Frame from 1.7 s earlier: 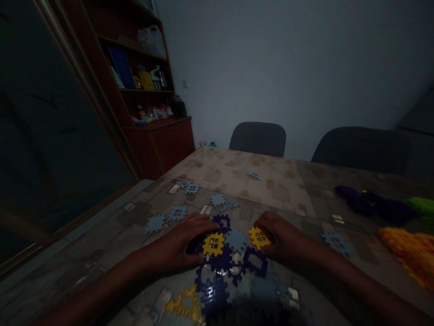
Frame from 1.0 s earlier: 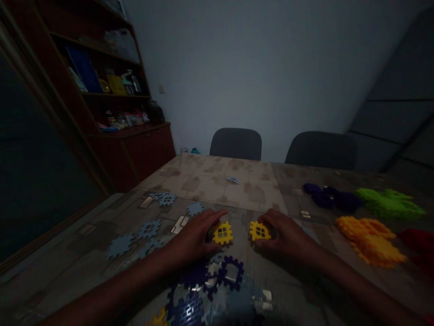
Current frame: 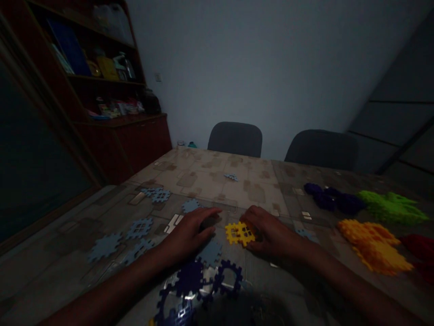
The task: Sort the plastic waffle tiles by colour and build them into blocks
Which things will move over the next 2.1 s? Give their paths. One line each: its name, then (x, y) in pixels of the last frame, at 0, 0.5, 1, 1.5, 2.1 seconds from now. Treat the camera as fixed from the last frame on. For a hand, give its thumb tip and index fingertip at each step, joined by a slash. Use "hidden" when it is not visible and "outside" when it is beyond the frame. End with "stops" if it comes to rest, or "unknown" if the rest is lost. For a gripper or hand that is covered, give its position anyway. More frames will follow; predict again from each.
right hand: (248, 247)/(240, 227) (243, 244)/(232, 231) (247, 243)/(228, 228) (246, 242)/(230, 230) (236, 249)/(232, 227)

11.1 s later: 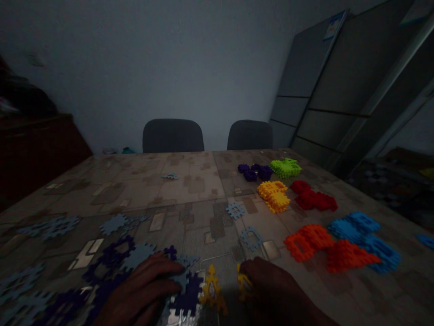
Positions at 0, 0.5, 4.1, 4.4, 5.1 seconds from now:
yellow triangular tile: (243, 283) (215, 284) hidden hidden hidden
solid dark purple tile: (188, 293) (188, 293) (188, 293) (188, 293) (172, 320)
left hand: (154, 295)/(173, 288) (156, 284)/(173, 285) unknown
right hand: (255, 305)/(238, 279) (220, 307)/(210, 283) unknown

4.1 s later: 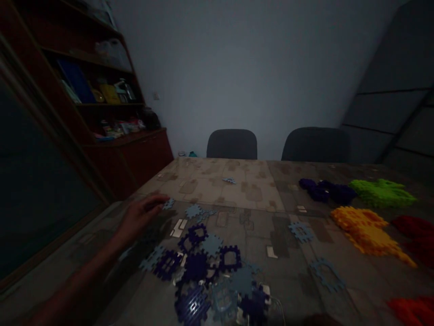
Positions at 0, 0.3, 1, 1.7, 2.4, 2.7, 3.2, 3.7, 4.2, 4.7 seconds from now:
solid dark purple tile: (255, 304) (255, 304) (244, 316) (267, 308) (264, 307) (263, 307) (272, 307) (276, 305) (276, 310) (270, 307)
purple square frame tile: (230, 258) (230, 258) (233, 257) (234, 255) (238, 268) (240, 278) (241, 274) (240, 277) (238, 277) (233, 263)

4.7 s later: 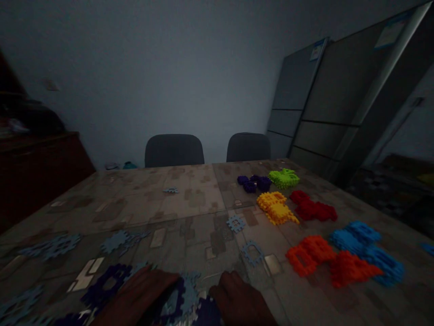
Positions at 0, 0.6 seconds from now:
solid dark purple tile: (209, 312) (221, 299)
purple square frame tile: (164, 287) (157, 273)
right hand: (216, 301)/(214, 297) (230, 325)/(216, 289)

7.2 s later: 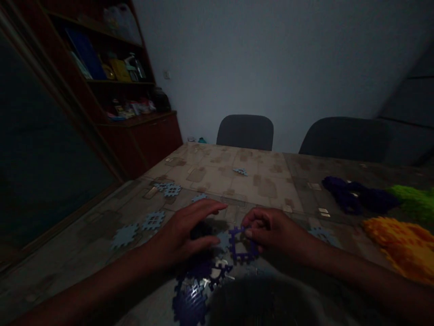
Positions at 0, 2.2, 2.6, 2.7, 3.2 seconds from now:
right hand: (245, 235)/(244, 233) (343, 187)/(350, 181) (296, 215)/(291, 208) (274, 265)/(264, 242) (283, 305)/(260, 276)

